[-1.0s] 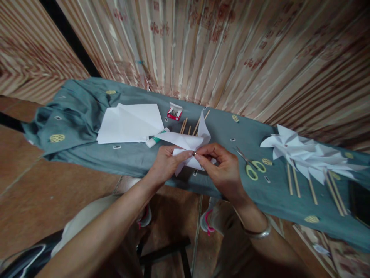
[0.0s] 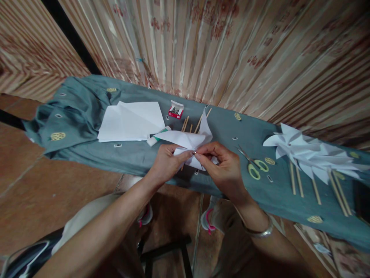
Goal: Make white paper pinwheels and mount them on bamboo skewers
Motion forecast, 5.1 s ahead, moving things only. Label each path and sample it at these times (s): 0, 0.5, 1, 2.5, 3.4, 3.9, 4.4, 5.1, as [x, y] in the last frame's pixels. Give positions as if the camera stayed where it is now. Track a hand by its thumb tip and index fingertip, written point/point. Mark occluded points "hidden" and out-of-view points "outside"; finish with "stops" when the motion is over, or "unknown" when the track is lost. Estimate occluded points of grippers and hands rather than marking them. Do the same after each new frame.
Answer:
right hand: [198, 155]/[197, 156] [198, 155]/[198, 156] [198, 155]/[197, 156] [197, 155]/[194, 157] [196, 156]/[194, 157] [195, 156]/[194, 158] [195, 156]/[192, 158] [196, 155]/[201, 146]

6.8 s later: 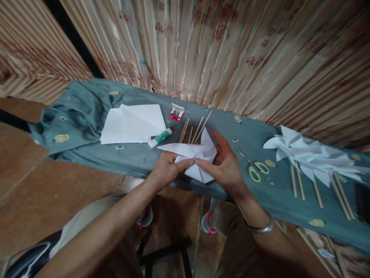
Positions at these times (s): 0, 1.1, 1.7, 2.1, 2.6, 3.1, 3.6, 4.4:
left hand: [198, 162]/[193, 167] [197, 160]/[194, 166] [199, 160]/[196, 157] [198, 161]/[193, 164] [198, 161]/[192, 165] [201, 159]/[196, 159] [199, 159]/[193, 160] [197, 156]/[193, 156]
right hand: [195, 160]/[210, 132] [196, 160]/[209, 133] [197, 159]/[210, 132] [196, 160]/[209, 133] [196, 159]/[207, 134] [197, 159]/[208, 134] [197, 159]/[210, 132] [204, 154]/[218, 128]

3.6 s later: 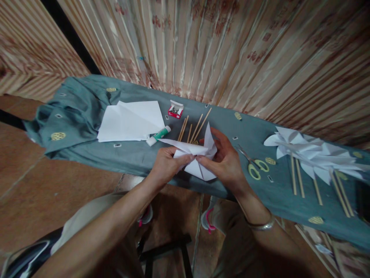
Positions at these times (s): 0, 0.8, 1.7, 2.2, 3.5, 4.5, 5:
white paper pinwheel: [195, 153] [194, 150] [199, 155] [214, 151] [262, 147] [231, 212] [225, 204]
metal thumbtack: [195, 156] [192, 153] [200, 160] [214, 155] hidden hidden hidden
bamboo skewer: [189, 137] [189, 137] [189, 137] [189, 137] [212, 144] [217, 183] [217, 185]
left hand: [197, 157]/[192, 159] [196, 154]/[192, 154] [204, 164]/[202, 158] [193, 154]/[193, 144] [215, 157]/[221, 155] [216, 189]/[216, 181] [216, 188]/[215, 184]
right hand: [196, 157]/[209, 129] [203, 151]/[217, 126] [201, 162]/[201, 154] [215, 157]/[218, 154] [257, 152]/[260, 140] [248, 217]/[238, 192] [250, 206]/[232, 190]

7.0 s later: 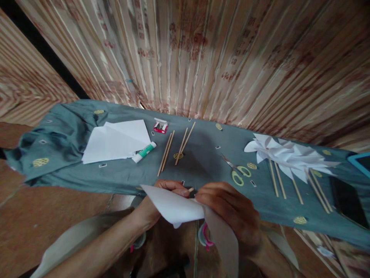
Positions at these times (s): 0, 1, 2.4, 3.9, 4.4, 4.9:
white paper pinwheel: [194, 212] [193, 214] [183, 208] [193, 210] [189, 204] [190, 178]
bamboo skewer: [190, 191] [193, 196] [188, 189] [190, 194] [190, 191] [148, 225]
left hand: [193, 194]/[185, 199] [193, 198]/[189, 203] [191, 195]/[188, 193] [189, 197]/[190, 192] [188, 194]/[191, 191] [190, 184]/[192, 184]
right hand: [206, 211]/[195, 202] [205, 213]/[193, 203] [195, 206]/[188, 204] [202, 208]/[193, 202] [200, 201]/[193, 201] [192, 181]/[191, 180]

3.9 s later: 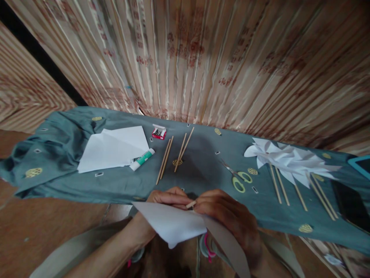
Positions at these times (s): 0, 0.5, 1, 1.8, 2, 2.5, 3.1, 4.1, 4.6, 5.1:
white paper pinwheel: [193, 224] [190, 217] [190, 187] [189, 180] [190, 180] [189, 178] [189, 176] [191, 176] stops
bamboo skewer: [190, 205] [190, 203] [145, 241] [148, 237] [150, 233] [157, 224] [158, 224] [157, 222] hidden hidden
left hand: [189, 209]/[190, 203] [187, 206]/[191, 202] [190, 194]/[192, 194] [191, 188]/[190, 186] [190, 188]/[190, 185] [192, 186]/[191, 182] [192, 184]/[191, 183] [195, 188]/[190, 191] [196, 191]/[189, 194] [194, 189]/[188, 195]
right hand: [203, 223]/[193, 216] [201, 214]/[193, 214] [191, 190]/[191, 189] [191, 184]/[189, 177] [191, 183]/[188, 177] [190, 181]/[190, 175] [190, 179]/[190, 175] [192, 178]/[193, 174] stops

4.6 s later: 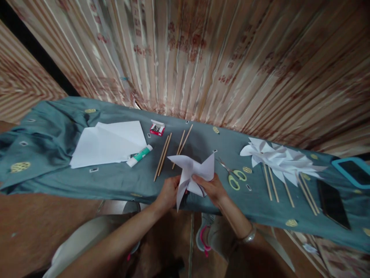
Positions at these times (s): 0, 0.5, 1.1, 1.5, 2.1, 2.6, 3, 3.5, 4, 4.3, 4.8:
white paper pinwheel: [191, 172] [191, 172] [191, 172] [191, 174] [191, 174] [193, 169] [192, 173] [193, 171] [194, 170] [199, 164] [194, 167]
left hand: [193, 188]/[187, 191] [192, 186]/[185, 192] [192, 187]/[184, 195] [194, 187]/[185, 195] [190, 184]/[186, 195] [190, 185]/[185, 192] [192, 184]/[187, 194] [190, 185]/[186, 193] [192, 183]/[189, 189] [193, 179]/[190, 186] [192, 179]/[187, 191]
right hand: [192, 176]/[191, 173] [192, 175]/[191, 173] [192, 175]/[191, 174] [192, 176]/[191, 174] [192, 177]/[191, 174] [193, 173]/[192, 171] [193, 176]/[192, 172] [194, 174]/[194, 173] [196, 172]/[197, 169] [201, 168]/[201, 165] [195, 171]/[195, 168]

